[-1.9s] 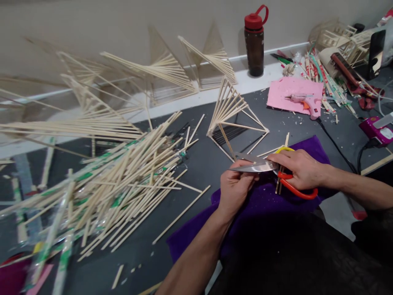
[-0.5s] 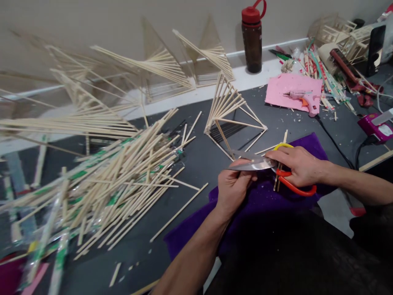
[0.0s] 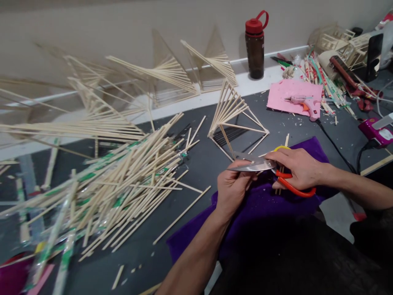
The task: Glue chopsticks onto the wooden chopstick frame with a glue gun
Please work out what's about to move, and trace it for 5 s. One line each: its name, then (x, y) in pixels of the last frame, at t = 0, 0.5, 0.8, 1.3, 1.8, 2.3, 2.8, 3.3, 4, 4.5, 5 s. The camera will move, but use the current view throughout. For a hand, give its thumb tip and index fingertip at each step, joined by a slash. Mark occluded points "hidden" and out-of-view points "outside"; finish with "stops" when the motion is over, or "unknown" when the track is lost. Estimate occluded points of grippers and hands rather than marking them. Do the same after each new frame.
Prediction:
left hand: (256, 166)/(254, 169) (259, 169)/(258, 171) (258, 167)/(258, 172) (259, 168)/(257, 171) (259, 168)/(259, 172) (259, 167)/(257, 169) (261, 172)/(261, 172) (260, 169)/(260, 173) (260, 171)/(259, 179) (262, 173)/(262, 180) (261, 170)/(263, 177)
right hand: (272, 190)/(263, 160) (276, 184)/(264, 165) (280, 179)/(264, 165) (273, 189)/(265, 162) (277, 182)/(264, 165) (277, 178)/(265, 162) (273, 195)/(264, 163) (280, 179)/(266, 164) (274, 196)/(264, 163) (275, 189)/(264, 165) (279, 177)/(266, 165)

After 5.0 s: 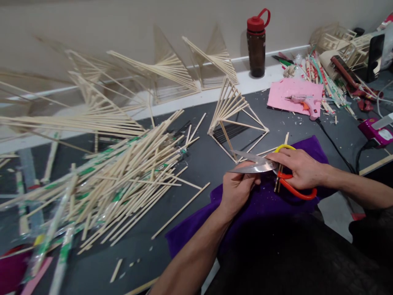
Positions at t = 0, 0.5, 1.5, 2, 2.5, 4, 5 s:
scissors with red and yellow handles: (272, 166) (282, 156) (275, 168) stops
wooden chopstick: (232, 149) (230, 145) (211, 161) (233, 161) (244, 154) (226, 120) (225, 122)
left hand: (260, 167)/(262, 174) (229, 152)/(234, 152) (201, 140)/(204, 138) (240, 157)/(233, 137) (249, 160)/(248, 146) (206, 134)/(208, 133) (204, 134)/(202, 135)
right hand: (277, 175)/(264, 162) (289, 165)/(279, 147) (284, 170)/(270, 160) (286, 160)/(276, 153) (253, 149)/(252, 154) (246, 110)/(241, 111) (246, 110)/(247, 111)

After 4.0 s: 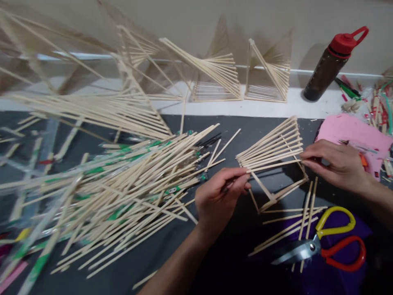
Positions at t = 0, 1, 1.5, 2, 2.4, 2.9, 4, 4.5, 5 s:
wooden chopstick: (274, 166) (270, 163) (270, 164) (283, 166) (265, 159) (267, 159) (270, 160) (270, 165) (266, 169)
pink glue gun: (368, 158) (368, 158) (368, 158) (368, 158) (361, 155) (390, 143) (368, 147) (358, 161) (344, 174)
left hand: (245, 175)/(247, 172) (242, 172)/(238, 169) (241, 173)/(237, 169) unknown
right hand: (305, 162)/(297, 162) (300, 156)/(299, 155) (302, 157)/(303, 160) (316, 162)/(313, 157) (363, 165)/(367, 164) (391, 161)/(388, 160) (376, 177)/(370, 163) (357, 188)/(349, 178) (342, 194)/(330, 192)

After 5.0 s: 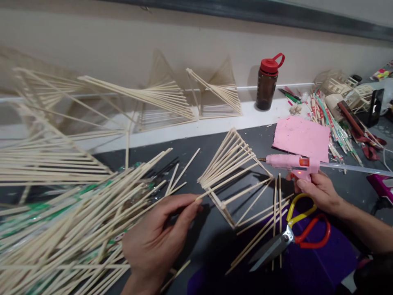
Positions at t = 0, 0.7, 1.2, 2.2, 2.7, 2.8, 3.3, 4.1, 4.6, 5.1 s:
pink glue gun: (297, 165) (295, 165) (294, 165) (294, 165) (294, 167) (294, 167) (295, 167) (294, 166) (305, 163) (315, 146)
left hand: (196, 201)/(195, 198) (192, 198)/(187, 196) (191, 199)/(186, 197) (193, 198)/(189, 199) (195, 199)/(190, 199) (195, 199)/(191, 199) (195, 200)/(191, 198) (195, 201)/(190, 199) (197, 200)/(192, 198) (203, 197)/(202, 194)
right hand: (297, 182)/(290, 184) (295, 181)/(292, 186) (295, 180)/(291, 185) (294, 180)/(291, 185) (294, 182)/(295, 189) (294, 182)/(295, 189) (294, 182)/(295, 190) (294, 181)/(294, 190) (304, 181)/(293, 181) (315, 152)/(320, 158)

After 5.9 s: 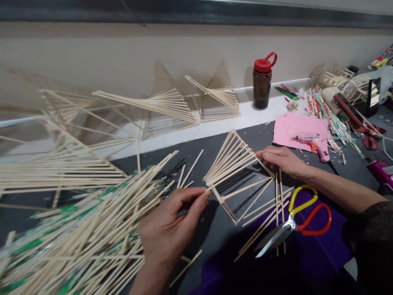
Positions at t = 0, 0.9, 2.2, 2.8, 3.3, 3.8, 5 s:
right hand: (261, 155)/(252, 159) (256, 158)/(255, 168) stops

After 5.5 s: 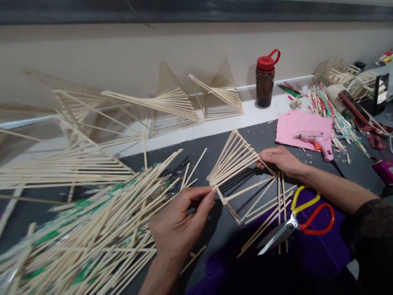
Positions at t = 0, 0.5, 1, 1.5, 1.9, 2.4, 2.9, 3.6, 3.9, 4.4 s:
left hand: (212, 191)/(212, 191) (212, 191)/(212, 191) (210, 192)/(212, 191) (213, 192)/(213, 192) (214, 192)/(214, 191) (213, 192)/(214, 192) (217, 197)/(222, 196) (221, 200)/(223, 200) stops

